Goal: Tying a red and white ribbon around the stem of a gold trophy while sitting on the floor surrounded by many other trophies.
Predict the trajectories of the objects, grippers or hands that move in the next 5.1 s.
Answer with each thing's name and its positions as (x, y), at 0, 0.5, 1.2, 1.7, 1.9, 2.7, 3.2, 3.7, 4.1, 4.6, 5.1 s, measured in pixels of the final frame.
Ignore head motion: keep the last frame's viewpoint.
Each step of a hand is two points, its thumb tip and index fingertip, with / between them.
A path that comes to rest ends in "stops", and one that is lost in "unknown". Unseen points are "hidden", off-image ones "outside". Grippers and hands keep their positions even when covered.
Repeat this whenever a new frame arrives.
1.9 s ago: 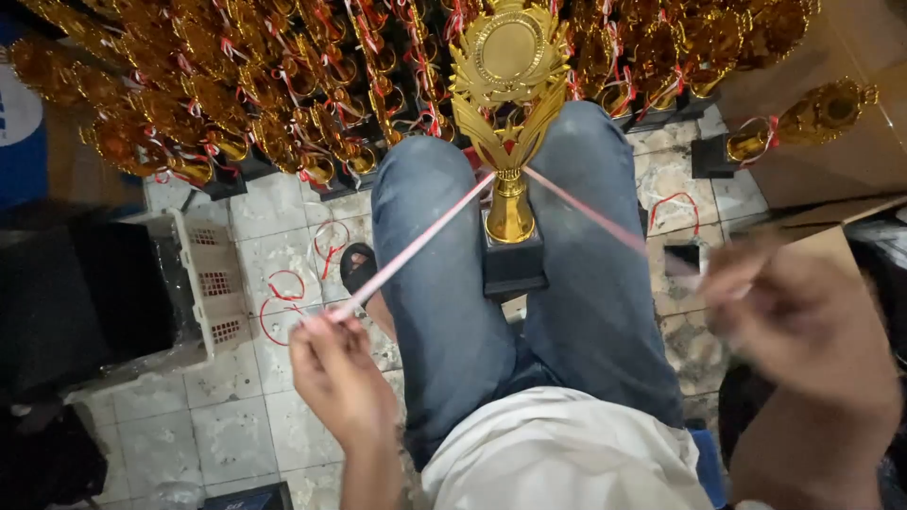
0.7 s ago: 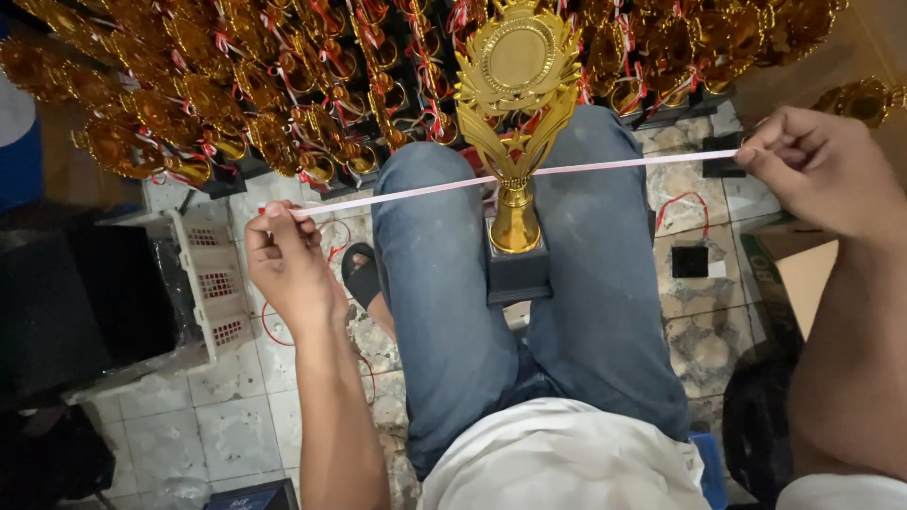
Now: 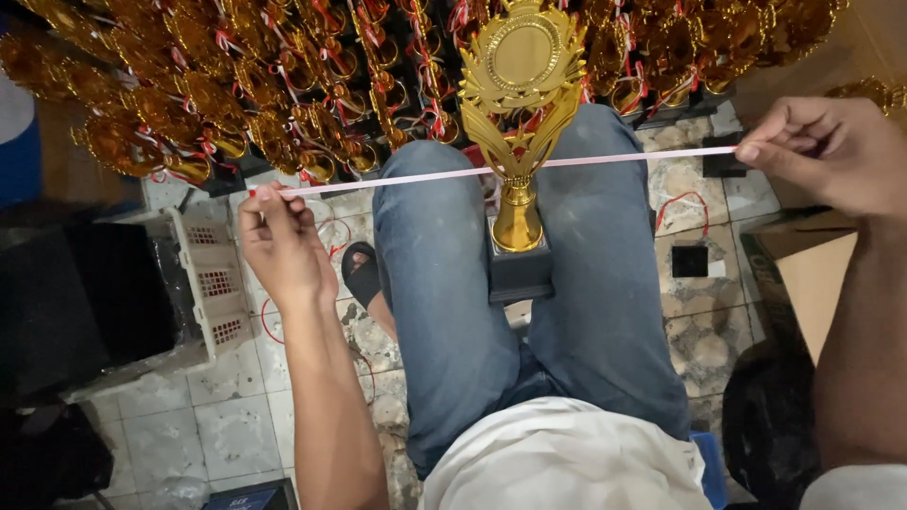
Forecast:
red and white ribbon: (496, 170) (497, 174) (501, 181) (496, 192) (549, 227) (552, 324) (552, 318) (549, 314) (534, 291) (530, 285) (526, 282)
left hand: (264, 195)/(274, 196) (266, 199)/(278, 196) (276, 213)/(288, 216) (324, 344)/(326, 353) (455, 414)/(452, 416) (561, 425)/(567, 425) (558, 414)/(559, 416) (558, 418)/(559, 420) (574, 422)/(560, 434) (583, 431)/(559, 436) (578, 430)/(558, 435)
right hand: (746, 156)/(745, 157) (744, 158)/(750, 161) (751, 167)/(755, 169) (728, 347)/(727, 335) (620, 411)/(635, 413) (586, 416)/(599, 415) (578, 444)/(598, 445) (596, 354)/(588, 329) (536, 314)/(547, 311) (539, 306)/(546, 304) (531, 303)/(540, 304)

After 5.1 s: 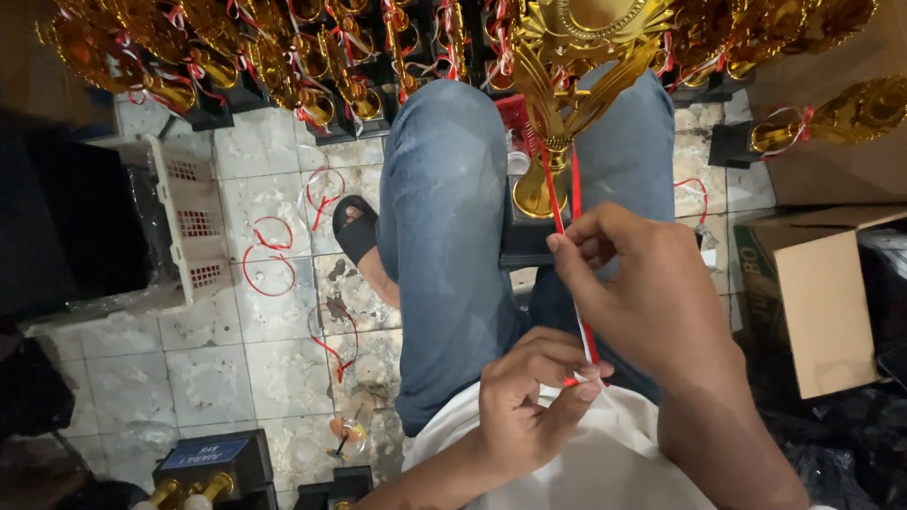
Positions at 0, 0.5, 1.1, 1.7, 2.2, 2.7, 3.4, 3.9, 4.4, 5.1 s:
left hand: (601, 385)/(579, 388) (600, 381)/(574, 388) (511, 279)/(535, 257) (544, 226)/(569, 207) (539, 215)/(565, 205) (572, 227)/(563, 210) (566, 253)/(572, 212) (554, 248)/(571, 221) (542, 248)/(558, 229) (535, 248)/(551, 234)
right hand: (562, 252)/(571, 255) (562, 267)/(567, 270) (575, 282)/(578, 268) (576, 288)/(591, 284) (580, 289)/(589, 285) (584, 282)/(589, 264) (599, 291)/(596, 277) (588, 303)/(584, 286) (601, 288)/(592, 278) (581, 239)/(577, 233)

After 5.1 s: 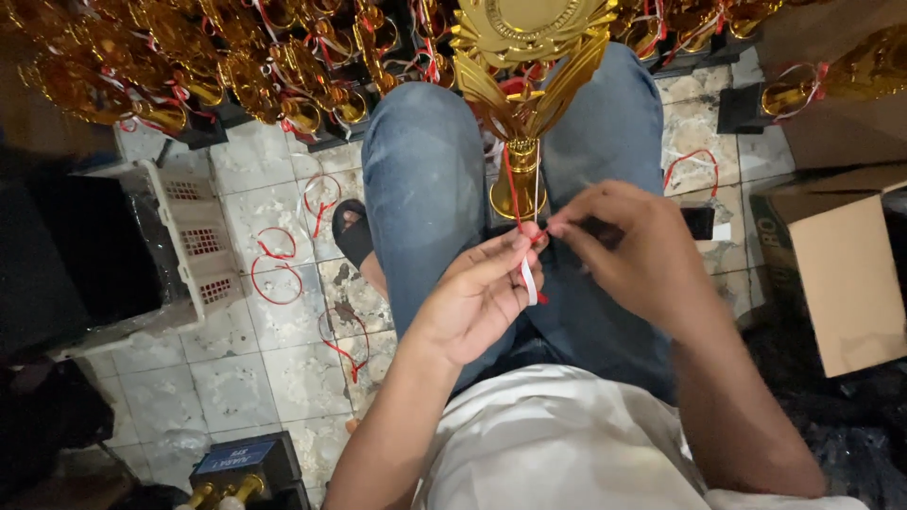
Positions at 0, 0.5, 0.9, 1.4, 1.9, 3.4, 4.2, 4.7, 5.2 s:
red and white ribbon: (527, 231) (528, 215) (525, 211) (536, 213) (548, 219) (547, 141) stops
left hand: (518, 250)/(534, 233) (531, 245)/(539, 229) (534, 240)/(539, 228) (529, 246)/(540, 230) (532, 249)/(539, 206) (509, 164)/(497, 145) (518, 168)/(499, 144) (510, 167)/(501, 155) (497, 149)/(504, 142)
right hand: (565, 236)/(560, 231) (525, 204)/(519, 195) (538, 212)/(555, 139) (573, 203)/(601, 141) (612, 213)/(635, 126) (696, 153)/(715, 113) (705, 143)/(724, 106) (698, 145)/(717, 107) (708, 145)/(731, 101)

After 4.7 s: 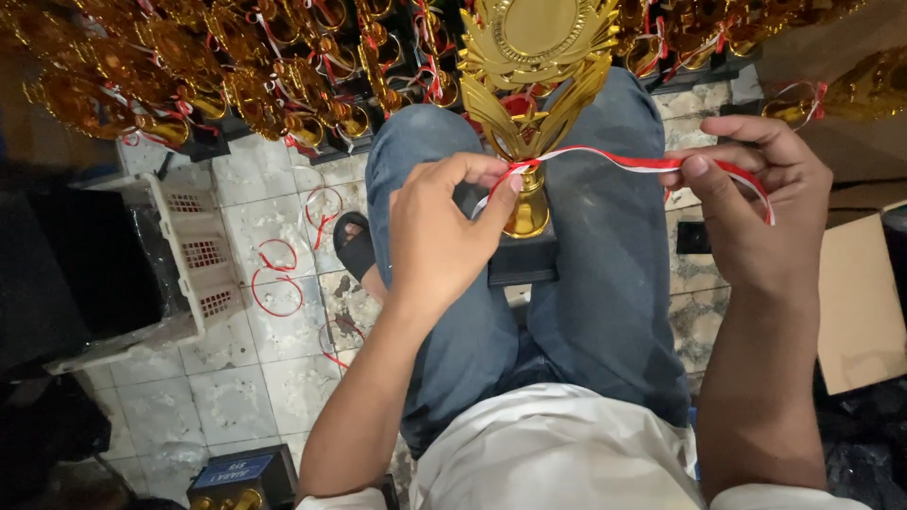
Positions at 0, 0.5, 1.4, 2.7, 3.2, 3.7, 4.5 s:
red and white ribbon: (543, 159) (546, 161) (537, 164) (523, 169) (529, 171) stops
left hand: (510, 187)/(501, 175) (497, 170)/(504, 164) (504, 190)/(497, 175) (494, 187)/(503, 189) (505, 178)/(500, 169) (484, 181)/(495, 177) (447, 220)/(453, 212)
right hand: (694, 165)/(712, 128) (703, 166)/(725, 124) (695, 162)/(716, 123) (561, 176)/(560, 174) (568, 178)/(560, 185) (578, 166)/(582, 181) (640, 177)/(630, 175)

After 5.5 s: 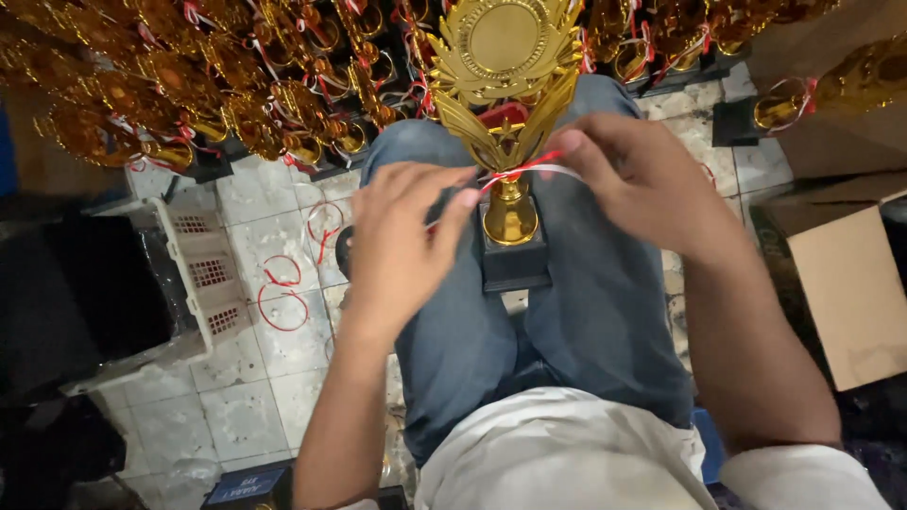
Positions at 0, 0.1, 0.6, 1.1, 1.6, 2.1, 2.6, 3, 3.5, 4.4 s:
left hand: (472, 198)/(472, 174) (489, 196)/(486, 176) (490, 188)/(485, 179) (487, 194)/(485, 180) (491, 199)/(486, 186) (490, 196)/(490, 177) (491, 195)/(495, 174) stops
right hand: (570, 148)/(557, 159) (555, 162)/(552, 151) (559, 169)/(556, 159) (559, 183)/(555, 164) (561, 192)/(560, 177) (578, 159)/(570, 151) (600, 156)/(580, 162) (619, 154)/(582, 132) (571, 178)/(547, 159) (612, 178)/(597, 164)

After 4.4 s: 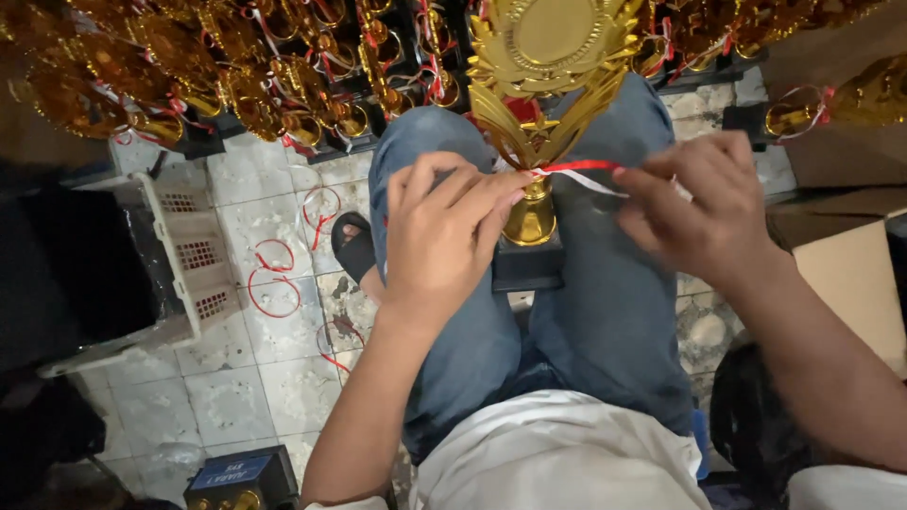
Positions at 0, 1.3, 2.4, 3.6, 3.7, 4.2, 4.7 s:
red and white ribbon: (547, 170) (534, 185) (539, 180) (567, 171) (570, 174) (580, 177) (598, 189)
left hand: (510, 197)/(527, 175) (478, 207)/(492, 190) (496, 211)/(512, 214) (482, 204)/(550, 162) stops
right hand: (636, 183)/(622, 168) (590, 195)/(580, 198) (591, 178)/(585, 182) (616, 184)/(590, 177) (609, 193)/(593, 187) (633, 208)/(630, 204) (692, 261)/(685, 243)

